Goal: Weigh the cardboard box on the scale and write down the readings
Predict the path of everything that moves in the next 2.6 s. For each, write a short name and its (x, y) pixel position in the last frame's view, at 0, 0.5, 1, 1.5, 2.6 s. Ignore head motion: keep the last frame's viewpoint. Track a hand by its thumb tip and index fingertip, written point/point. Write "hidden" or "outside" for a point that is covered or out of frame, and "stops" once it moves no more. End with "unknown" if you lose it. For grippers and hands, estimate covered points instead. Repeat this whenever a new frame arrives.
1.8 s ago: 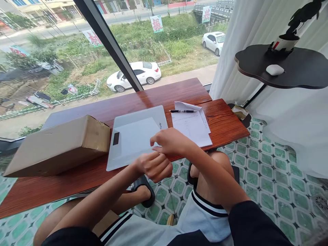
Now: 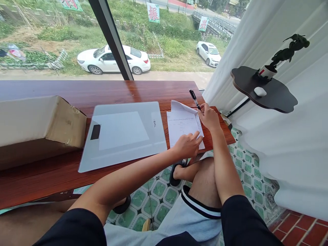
black pen: (196, 101) (208, 99) (211, 113) (210, 114) (208, 113)
right hand: (198, 110)/(201, 109) (201, 109)/(204, 108) (201, 111)/(205, 113) (197, 109)/(199, 115) (196, 112)/(199, 118)

